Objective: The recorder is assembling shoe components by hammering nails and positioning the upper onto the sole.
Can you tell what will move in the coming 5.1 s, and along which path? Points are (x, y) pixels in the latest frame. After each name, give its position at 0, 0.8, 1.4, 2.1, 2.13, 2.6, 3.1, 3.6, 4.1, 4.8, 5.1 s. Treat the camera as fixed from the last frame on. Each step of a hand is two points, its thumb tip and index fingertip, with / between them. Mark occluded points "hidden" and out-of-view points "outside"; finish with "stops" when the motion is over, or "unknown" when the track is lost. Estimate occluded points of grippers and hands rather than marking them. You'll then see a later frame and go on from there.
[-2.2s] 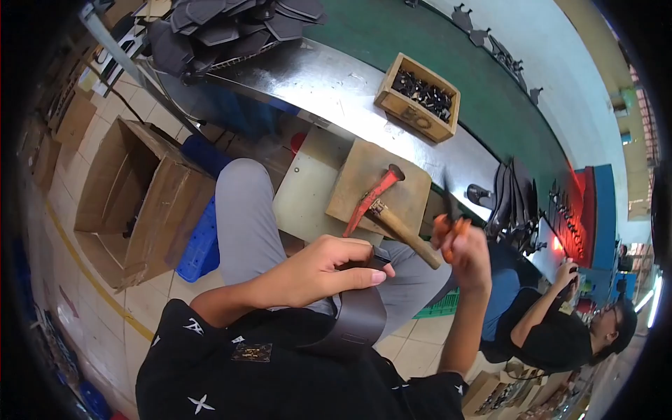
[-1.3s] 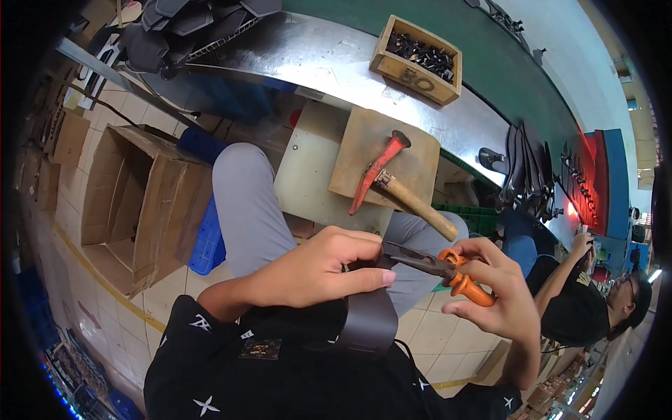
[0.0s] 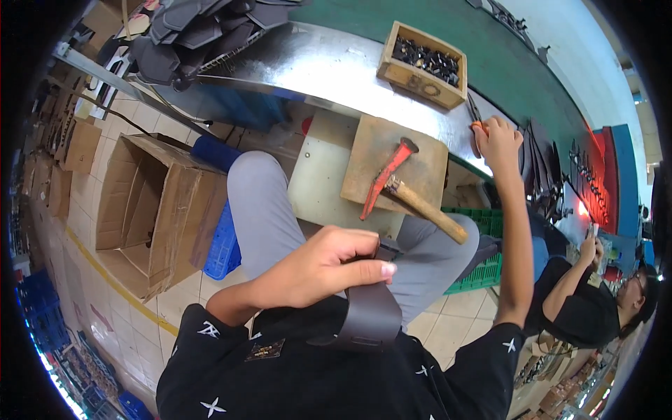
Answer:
red-headed hammer with wooden handle: (406, 194) (406, 194) (406, 194) (406, 194) (406, 194) (406, 194) (450, 273) (441, 279) (500, 229) (492, 164) (438, 135)
dark grey high-heeled sole: (370, 313) (373, 355) (276, 78) (274, 61) stops
dark grey high-heeled sole: hidden hidden hidden (560, 163) (564, 160) (414, 135) (377, 190) (376, 193) (376, 193) (378, 196) (384, 211)
small black heel tip: hidden hidden hidden hidden hidden hidden hidden hidden (461, 79) (442, 164) (407, 144)
left hand: (389, 267)/(373, 278) (402, 329)/(398, 331) (292, 73)/(285, 61) (372, 92)/(377, 75) (379, 98)/(386, 80) (469, 135)/(461, 72) (405, 139)/(394, 109) (435, 58)/(432, 56) (454, 86)/(456, 85) (414, 146)/(412, 127) (401, 154)/(402, 136)
right hand: (478, 125)/(483, 121) (440, 326)/(387, 307) (536, 191)/(537, 187) (575, 150)/(576, 159) (583, 149)/(581, 156) (505, 225)/(518, 146) (448, 283)/(454, 276) (426, 282)/(436, 268) (479, 224)/(482, 213) (453, 176)/(448, 167) (422, 150)/(424, 139)

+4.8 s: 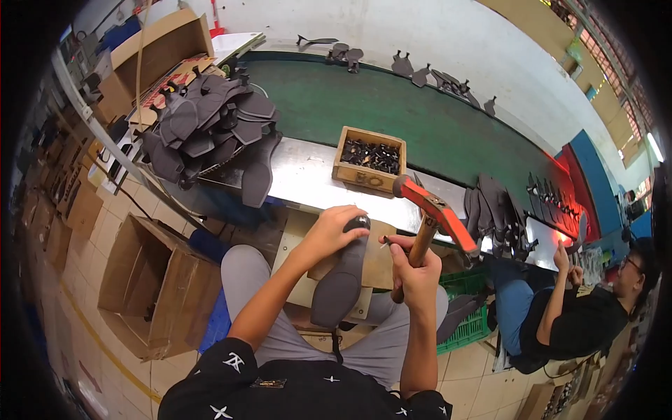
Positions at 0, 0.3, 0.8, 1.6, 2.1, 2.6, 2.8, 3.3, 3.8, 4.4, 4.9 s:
red-headed hammer with wooden handle: (426, 231) (385, 219) (355, 230) (447, 248) (397, 241) (358, 260) (364, 268) stops
dark grey high-heeled sole: (344, 275) (352, 287) (350, 291) (352, 289) (353, 289) (351, 364) (350, 385) (341, 412) (351, 392) (334, 413) (349, 404)
small black heel tip: (384, 240) (363, 231) (363, 232) (362, 233) (368, 266) (375, 317) (386, 346) (399, 382) (388, 349) (388, 386) (385, 362)
left hand: (367, 231)/(365, 217) (359, 239)/(359, 225) (359, 244)/(357, 232) (358, 246)/(353, 217) (362, 247)/(361, 225) (362, 330)/(353, 335) (362, 356)/(351, 359) (350, 390)/(361, 393) (352, 353)/(350, 358) (364, 394)/(367, 393) (359, 380)/(346, 378)
right hand: (394, 248)/(391, 242) (372, 233)/(374, 225) (370, 242)/(367, 231) (420, 283)/(428, 255) (392, 276)/(393, 263) (375, 277)/(372, 252) (371, 347)/(362, 322) (370, 390)/(368, 360) (366, 350)/(343, 327) (381, 390)/(371, 363) (364, 363)/(345, 333)

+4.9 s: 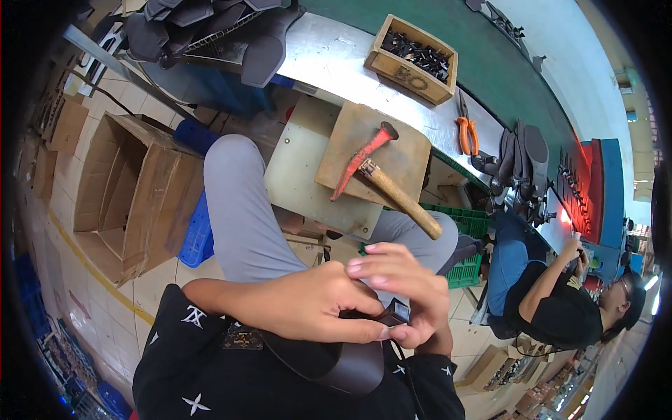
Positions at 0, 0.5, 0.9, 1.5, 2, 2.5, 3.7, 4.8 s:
red-headed hammer with wooden handle: (382, 181) (382, 181) (382, 181) (382, 181) (382, 181) (382, 181) (445, 250) (483, 241)
dark grey high-heeled sole: (352, 362) (357, 337) (343, 307) (285, 46) (293, 39) stops
dark grey high-heeled sole: hidden hidden hidden (539, 162) (539, 159) (385, 179) (396, 181) (396, 181)
small black heel tip: (398, 312) (371, 151) (348, 61) outside stops
left hand: (374, 343)/(356, 334) (377, 308)/(370, 296) (369, 277)/(373, 271) (276, 38)/(261, 18) (308, 61)/(304, 35) (432, 199)/(441, 117) (412, 54)/(409, 51) (424, 224)/(432, 203)
right hand: (388, 326)/(368, 281) (392, 291)/(370, 271) (373, 262)/(361, 247) (541, 197)/(545, 204) (546, 186)/(551, 185) (438, 208)/(504, 145) (436, 240)/(434, 230) (432, 239)/(455, 207)

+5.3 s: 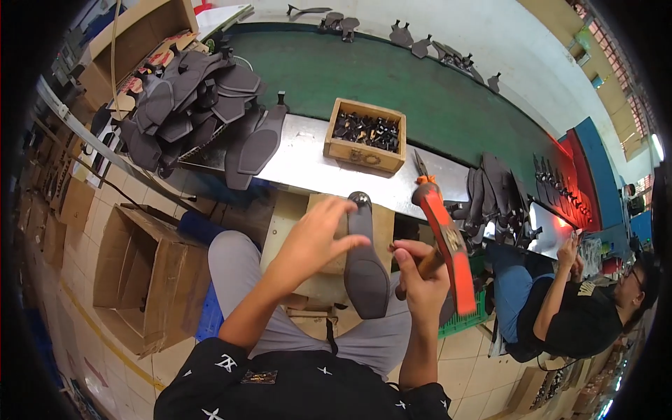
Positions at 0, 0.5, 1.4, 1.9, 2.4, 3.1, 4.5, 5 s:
red-headed hammer with wooden handle: (437, 256) (395, 202) (370, 217) (403, 234) (440, 247) (456, 235) (370, 262) (403, 252)
dark grey high-heeled sole: (364, 260) (361, 273) (363, 280) (361, 277) (359, 276) (358, 279) (323, 310) (348, 270)
small black heel tip: (393, 247) (364, 213) (365, 213) (365, 214) (361, 214) (364, 223) (327, 238) (355, 212)
left hand: (367, 245)/(358, 214) (361, 224)/(360, 211) (362, 226)/(363, 208) (361, 226)/(364, 210) (359, 234)/(357, 192) (356, 233)/(356, 222) (328, 261)/(342, 255) (349, 230)/(349, 206)
right hand: (398, 252)/(399, 243) (372, 214)/(373, 206) (375, 223)/(375, 215) (396, 263)/(402, 243) (417, 273)/(420, 266) (440, 259)/(446, 233) (382, 282)/(396, 259) (397, 293)/(402, 277)

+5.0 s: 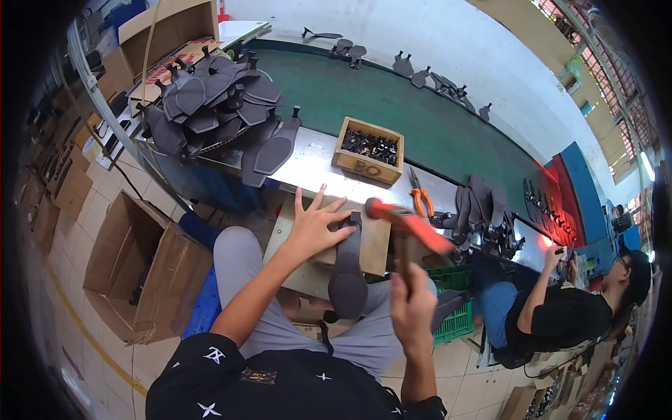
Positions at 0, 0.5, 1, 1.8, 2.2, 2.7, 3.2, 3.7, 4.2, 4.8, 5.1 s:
red-headed hammer with wooden handle: (403, 239) (501, 272) (407, 233) (351, 248) (351, 248) (351, 248) (351, 260) (436, 323) (413, 319) (439, 238) (423, 247)
dark grey high-heeled sole: (348, 269) (353, 275) (350, 304) (349, 379) (298, 239) (284, 152) stops
dark grey high-heeled sole: hidden hidden hidden hidden hidden (469, 190) (348, 246) (358, 235) (357, 248) stops
small black heel tip: (356, 216) (361, 219) (367, 261) (376, 339) (326, 168) (296, 108) stops
small black heel tip: hidden hidden hidden hidden hidden hidden hidden hidden hidden (400, 224) (379, 249)
left hand: (351, 231)/(352, 210) (352, 241)/(354, 213) (354, 271)/(352, 264) (357, 344)/(354, 340) (311, 231)/(313, 209) (387, 214)/(389, 163) (334, 212)/(359, 215) (344, 214)/(338, 176) (385, 152)/(384, 151) (391, 225)/(393, 218) (375, 245)/(373, 241)
right hand: (397, 276)/(401, 263) (442, 290)/(443, 288) (400, 258)/(411, 237) (373, 338)/(362, 312) (461, 246)/(464, 243) (457, 201)/(452, 199) (358, 286)/(384, 267) (412, 335)/(413, 336) (399, 314)/(396, 317) (407, 236)/(408, 226) (380, 254)/(384, 243)

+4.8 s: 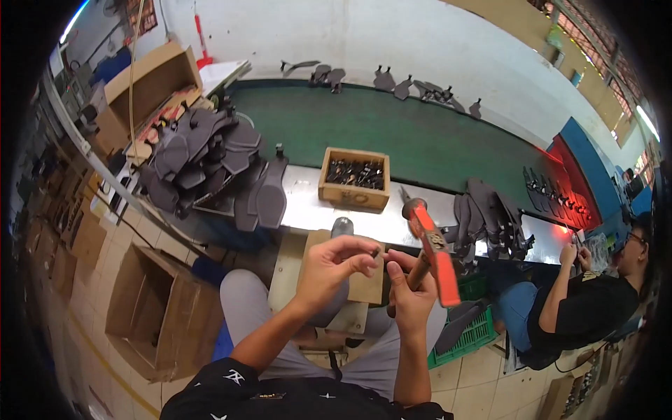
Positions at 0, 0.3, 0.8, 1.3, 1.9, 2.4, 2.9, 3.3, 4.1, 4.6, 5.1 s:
red-headed hammer with wooden handle: (425, 260) (405, 275) (394, 226) (370, 233) (373, 238) (367, 262) (387, 268) (363, 273) (342, 281) stops
dark grey high-heeled sole: (334, 294) (334, 294) (333, 282) (336, 303) (336, 304) (336, 307) (338, 305) (340, 307) (322, 394) (286, 298) (250, 206)
small black heel tip: (379, 254) (359, 283) (360, 241) (345, 246) (346, 250) (345, 250) (345, 250) (344, 273) (342, 348) (314, 236) hidden
left hand: (370, 257)/(372, 248) (352, 280)/(351, 276) (349, 232)/(348, 222) (344, 260)/(340, 248) (344, 259)/(345, 246) (343, 260)/(345, 247) (344, 268)/(318, 216) (343, 265)/(341, 239) (333, 361)/(331, 364) (288, 288)/(296, 255) (311, 229)/(308, 211)
right hand: (390, 264)/(391, 253) (361, 287)/(365, 275) (366, 244)/(368, 240) (351, 251)/(353, 242) (359, 261)/(363, 249) (362, 292)/(367, 272) (374, 305)/(379, 295) (364, 295)/(369, 279) (341, 357)/(331, 334) (378, 253)/(381, 247) (366, 202)/(366, 194)

